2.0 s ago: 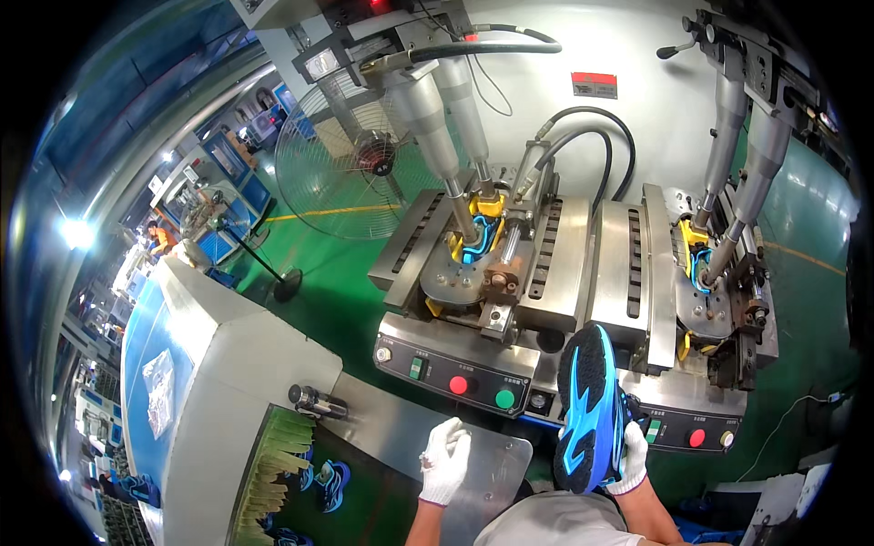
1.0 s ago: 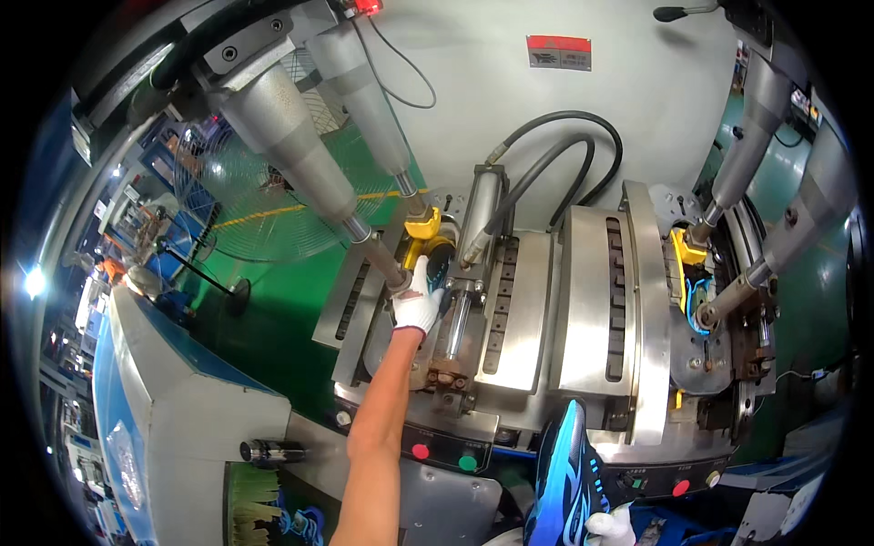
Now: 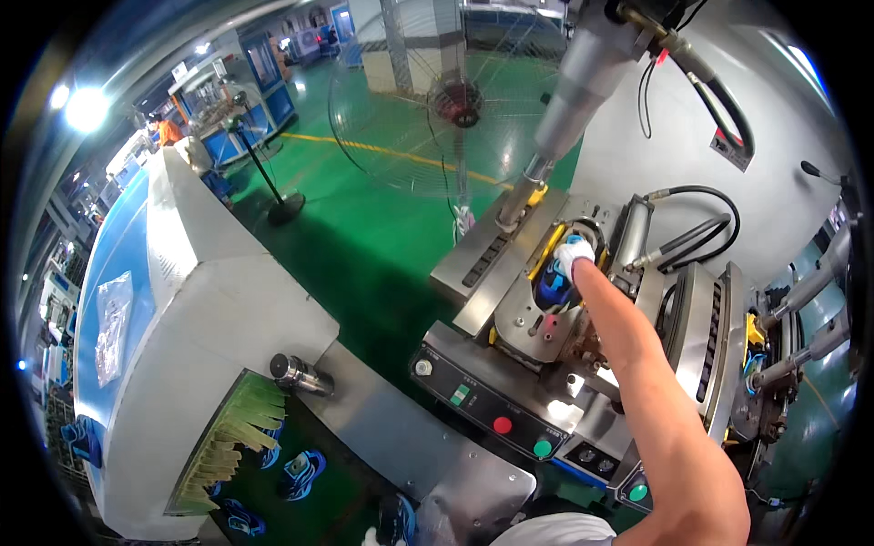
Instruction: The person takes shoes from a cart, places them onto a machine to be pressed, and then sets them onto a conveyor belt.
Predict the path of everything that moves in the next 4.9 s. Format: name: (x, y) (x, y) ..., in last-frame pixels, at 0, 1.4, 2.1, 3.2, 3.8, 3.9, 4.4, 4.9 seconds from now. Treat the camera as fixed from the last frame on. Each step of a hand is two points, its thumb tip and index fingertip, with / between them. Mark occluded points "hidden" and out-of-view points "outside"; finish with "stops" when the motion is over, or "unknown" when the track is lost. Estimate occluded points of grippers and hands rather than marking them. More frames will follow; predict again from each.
black and blue sneaker: (556, 277) (581, 257) stops
black and blue sneaker: (396, 523) outside stops
black and blue sneaker: (752, 369) (752, 369) (752, 369) (725, 391) outside outside outside outside
black and blue sneaker: (243, 519) (228, 523) outside (705, 536) (706, 371) (709, 378) (722, 388) (743, 380)
left hand: (402, 542)/(373, 527) (231, 520)/(220, 510) outside (709, 379)/(699, 365) outside/(472, 540) outside outside outside
right hand: (554, 255)/(557, 255) (581, 510)/(595, 474) outside/(416, 536) outside (700, 375)/(709, 369) (697, 375)/(707, 369) (715, 384)/(725, 376) (547, 525)/(563, 488)

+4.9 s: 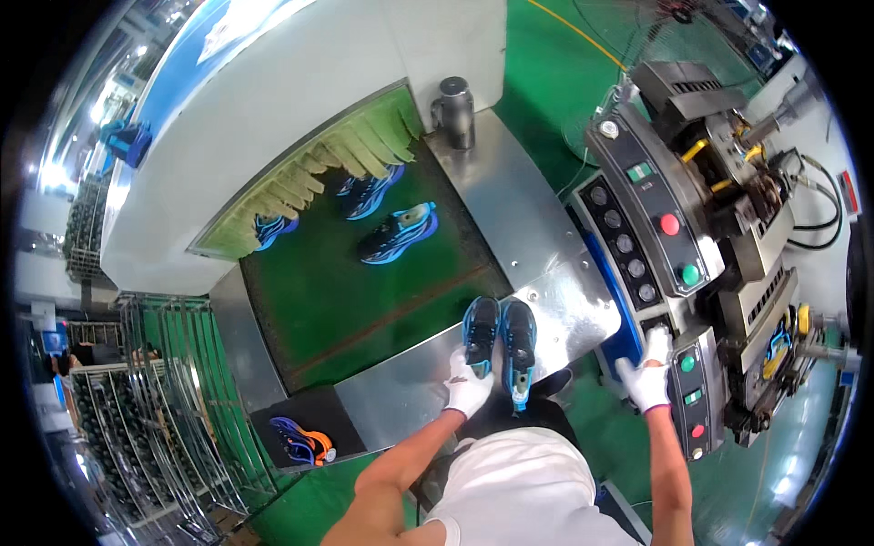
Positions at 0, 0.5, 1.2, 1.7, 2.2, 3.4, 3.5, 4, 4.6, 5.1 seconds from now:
black and blue sneaker: (744, 146) (744, 146) (744, 146) (744, 146) (744, 146) (744, 146) (744, 146) (744, 146) (744, 146) (710, 154)
black and blue sneaker: (518, 349) (541, 346) outside outside hidden hidden hidden hidden hidden hidden
black and blue sneaker: (481, 337) (507, 316) outside outside hidden outside stops
black and blue sneaker: (399, 233) (399, 233) (399, 233) (399, 233) (399, 233) (552, 334) (583, 326) (724, 350) (730, 326) (736, 338)
left hand: (490, 372)/(463, 348) (485, 346)/(467, 319) outside/(631, 534) outside (471, 307)/(462, 296) (584, 310)/(593, 285) (616, 277)/(631, 242) (682, 241)/(685, 212) (712, 160)/(704, 130) (698, 155)/(687, 134)
right hand: (621, 366)/(653, 333) (543, 353)/(565, 340) outside outside (604, 469)/(613, 463) (558, 355)/(567, 333) (599, 363)/(601, 351) (726, 385)/(723, 352) (728, 366)/(725, 335) (732, 371)/(728, 344)

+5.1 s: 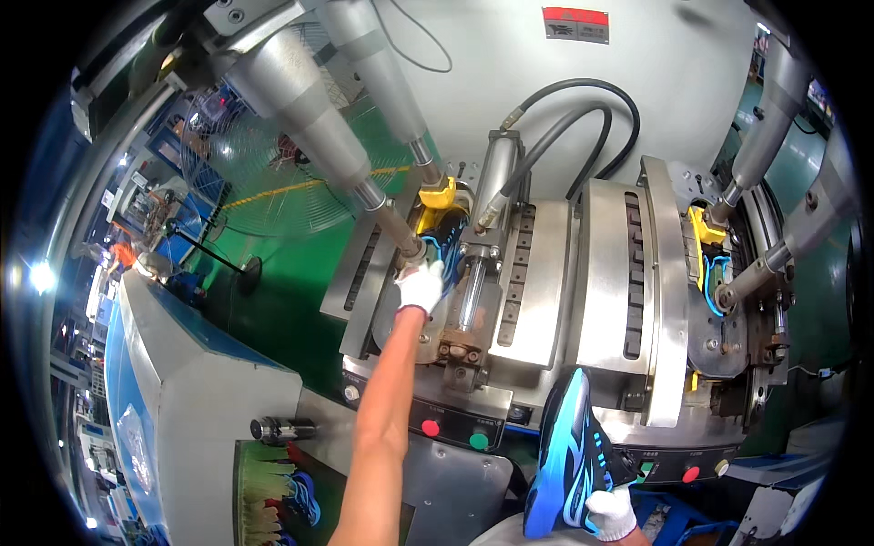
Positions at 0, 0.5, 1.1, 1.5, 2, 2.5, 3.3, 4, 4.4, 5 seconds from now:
black and blue sneaker: (441, 250) (385, 305) outside outside outside stops
black and blue sneaker: (716, 283) (716, 283) (716, 283) (716, 283) (716, 283) (716, 283) (716, 283) (692, 284) (701, 312) (454, 535)
black and blue sneaker: (571, 457) (493, 384) (457, 258) (424, 284) (430, 243) stops
black and blue sneaker: outside outside outside outside outside (284, 543) outside (709, 507) (737, 458) (669, 283)
left hand: (437, 262)/(416, 251) (357, 323)/(358, 309) outside outside outside outside outside (680, 302)/(657, 273) (673, 310)/(662, 302) outside/(425, 538)
right hand: (584, 495)/(585, 445) (524, 396)/(523, 371) (451, 245)/(459, 241) (419, 281)/(427, 252) (498, 427)/(478, 386) (545, 495)/(552, 462) outside/(483, 536) (692, 532)/(694, 513) (721, 481)/(728, 462) (662, 277)/(672, 273)

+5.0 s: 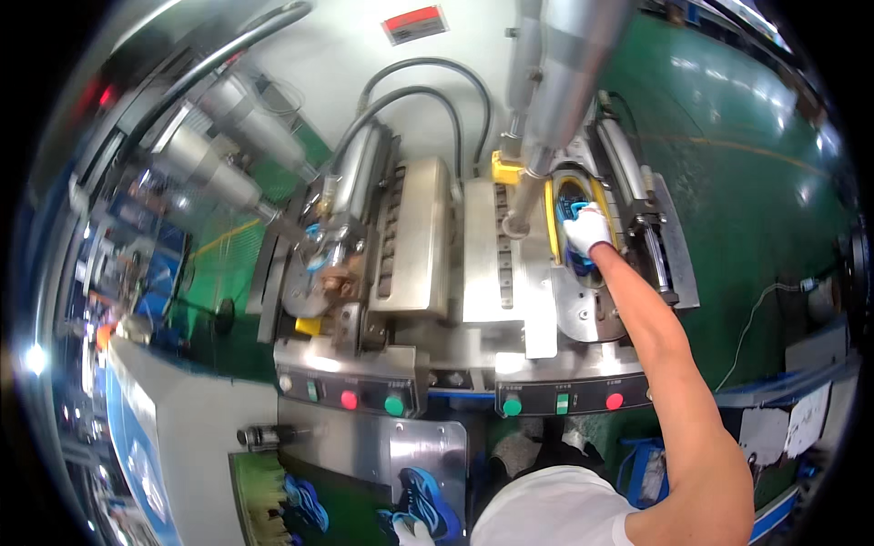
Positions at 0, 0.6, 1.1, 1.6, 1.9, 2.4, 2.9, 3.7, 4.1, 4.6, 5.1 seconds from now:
black and blue sneaker: (413, 532) (413, 532) (421, 494) (544, 504) outside (758, 538) hidden hidden hidden hidden hidden
black and blue sneaker: (426, 505) (398, 533) (394, 513) (506, 487) (680, 533) hidden hidden hidden outside hidden hidden
black and blue sneaker: (575, 225) (596, 209) stops
black and blue sneaker: (306, 505) (306, 505) (306, 505) (306, 505) (306, 505) (306, 505) (306, 505) (328, 504) (375, 519) (465, 435) (476, 380)
left hand: (421, 521)/(400, 512) (443, 534)/(419, 528) (425, 522)/(403, 520) (509, 513)/(493, 503) (641, 541)/(637, 528) (781, 488)/(798, 454) (432, 475)/(424, 471) (324, 507)/(318, 507) (386, 518)/(376, 513) (338, 436)/(319, 421) (316, 324)/(302, 308)
right hand: (567, 222)/(581, 216) (511, 402)/(498, 367) (427, 509)/(425, 485) (542, 522)/(568, 497) outside unknown

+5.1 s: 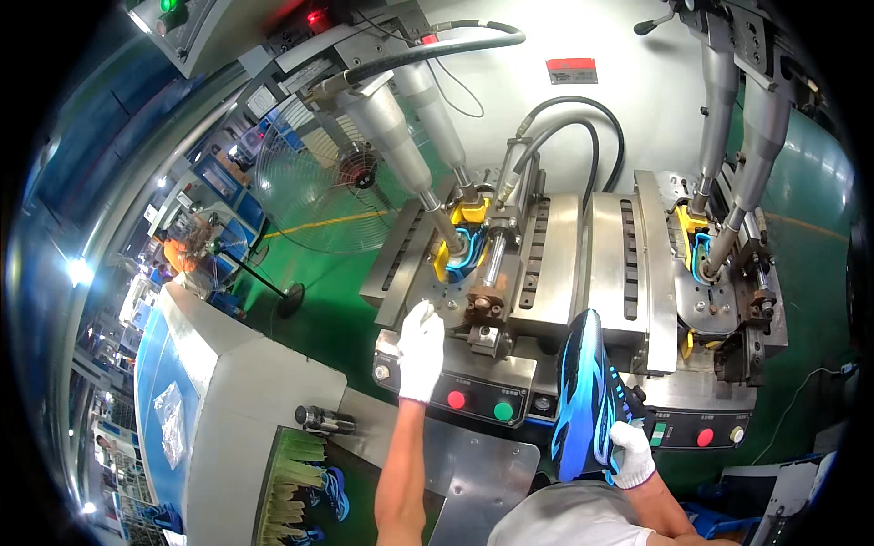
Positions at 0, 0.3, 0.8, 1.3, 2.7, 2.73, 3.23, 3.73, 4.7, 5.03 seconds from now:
black and blue sneaker: (464, 250) (464, 250) (477, 255) (436, 279) outside outside outside outside hidden hidden
black and blue sneaker: (702, 255) (702, 255) (702, 255) (702, 255) (702, 255) (702, 255) (702, 255) (702, 255) (680, 274) (695, 285)
black and blue sneaker: (590, 396) (575, 390) (594, 407) (551, 348) (473, 258) (473, 258) (473, 258) (473, 258) hidden hidden
black and blue sneaker: (307, 533) (307, 533) (307, 533) (307, 533) (307, 533) (307, 533) (313, 541) (407, 527) (714, 481) (745, 426)
left hand: (442, 321)/(427, 304) (456, 289)/(438, 271) (484, 265)/(459, 251) (438, 306)/(401, 289) outside outside (312, 539)/(304, 537) (421, 537)/(417, 529) (676, 295)/(657, 268) (676, 287)/(666, 289)
right hand: (613, 430)/(600, 406) (598, 428)/(592, 388) (606, 428)/(606, 397) (562, 370)/(564, 347) (527, 412)/(512, 372) (529, 410)/(519, 362) (571, 487)/(582, 448) (459, 541)/(451, 511) (702, 515)/(694, 513) (725, 472)/(733, 460)

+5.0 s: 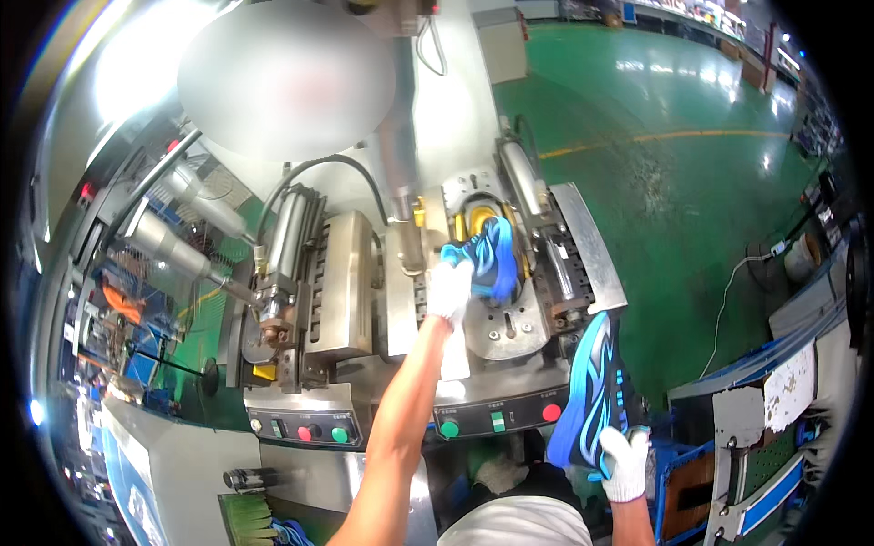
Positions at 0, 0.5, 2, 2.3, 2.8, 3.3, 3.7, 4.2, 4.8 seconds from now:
black and blue sneaker: hidden hidden (411, 528) (503, 532) (755, 540) hidden hidden hidden hidden
black and blue sneaker: (485, 259) (390, 513) outside (462, 531) (774, 473) (789, 441) hidden hidden hidden
black and blue sneaker: (594, 396) (474, 256) (471, 239) (471, 239) (471, 239) hidden hidden hidden hidden
black and blue sneaker: (289, 532) (289, 532) (289, 532) (289, 532) (289, 532) (289, 532) (289, 532) (307, 543) (341, 545)
left hand: (472, 266)/(469, 270) (390, 539)/(369, 524) (392, 545)/(378, 540) (466, 536)/(455, 524) (760, 481)/(777, 447) (726, 488)/(740, 454) (345, 541)/(342, 543) (303, 539)/(302, 544) (345, 539)/(343, 530)
right hand: (602, 441)/(610, 424) (475, 256)/(484, 257) (414, 535)/(423, 530) outside outside (784, 483)/(803, 481) (566, 486)/(576, 460) (522, 469)/(527, 443) (383, 542)/(370, 528)

